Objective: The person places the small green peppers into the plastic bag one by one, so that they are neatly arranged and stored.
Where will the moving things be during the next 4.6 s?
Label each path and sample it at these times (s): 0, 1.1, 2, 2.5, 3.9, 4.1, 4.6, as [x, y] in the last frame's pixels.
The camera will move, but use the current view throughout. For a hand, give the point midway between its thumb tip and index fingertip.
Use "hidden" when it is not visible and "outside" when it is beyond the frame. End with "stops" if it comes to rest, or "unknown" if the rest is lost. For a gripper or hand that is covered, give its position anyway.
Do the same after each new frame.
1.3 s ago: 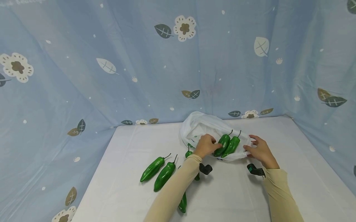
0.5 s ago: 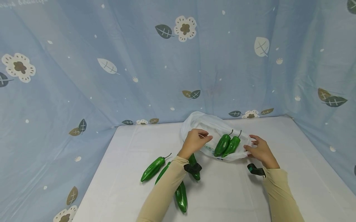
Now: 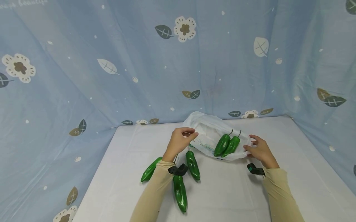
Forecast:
left hand: [196, 133] [163, 138] [147, 147] [145, 152] [146, 164] [147, 165] [149, 167]

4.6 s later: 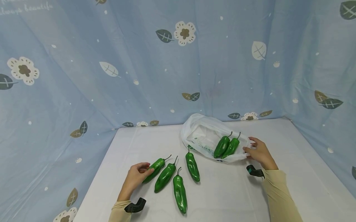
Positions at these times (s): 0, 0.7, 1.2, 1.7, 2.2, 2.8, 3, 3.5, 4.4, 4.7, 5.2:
small green pepper: [154, 170] [154, 169] [152, 168] [153, 162] [158, 154] [164, 147] [165, 145] [170, 140] [178, 132] [181, 131] [185, 130]
left hand: [150, 168] [150, 173] [148, 171] [150, 164] [155, 155] [160, 148] [162, 146] [166, 141] [175, 133] [178, 132] [181, 130]

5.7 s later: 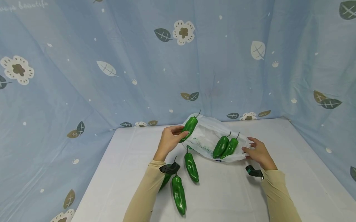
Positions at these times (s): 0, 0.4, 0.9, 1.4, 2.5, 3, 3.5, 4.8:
small green pepper: [189, 129] [193, 129] [197, 130] [199, 131] [205, 135] [208, 137] [209, 138] [212, 142]
left hand: [185, 130] [190, 130] [194, 131] [196, 132] [203, 135] [205, 137] [207, 139] [209, 142]

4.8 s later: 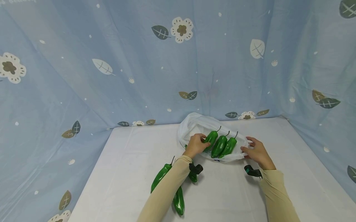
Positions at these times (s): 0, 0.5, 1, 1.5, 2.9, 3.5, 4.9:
left hand: [208, 141] [209, 142] [209, 144] [210, 144] [205, 141] [198, 139] [173, 145]

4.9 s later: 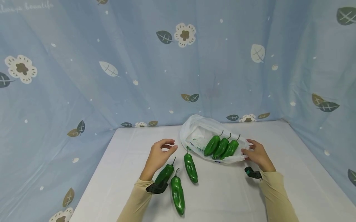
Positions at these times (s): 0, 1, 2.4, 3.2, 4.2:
left hand: [175, 145] [162, 157] [160, 173] [162, 178] [159, 174]

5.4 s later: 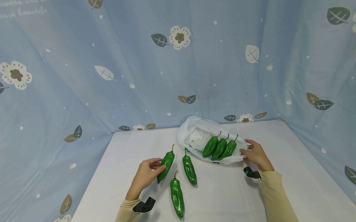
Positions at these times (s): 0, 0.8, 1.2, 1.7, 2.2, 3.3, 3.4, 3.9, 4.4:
small green pepper: [166, 166] [173, 161] [180, 152] [188, 140] [192, 137] [198, 138] [199, 138] [200, 139] [202, 140]
left hand: [163, 165] [170, 159] [178, 150] [186, 138] [190, 135] [197, 136] [197, 137] [199, 138] [200, 139]

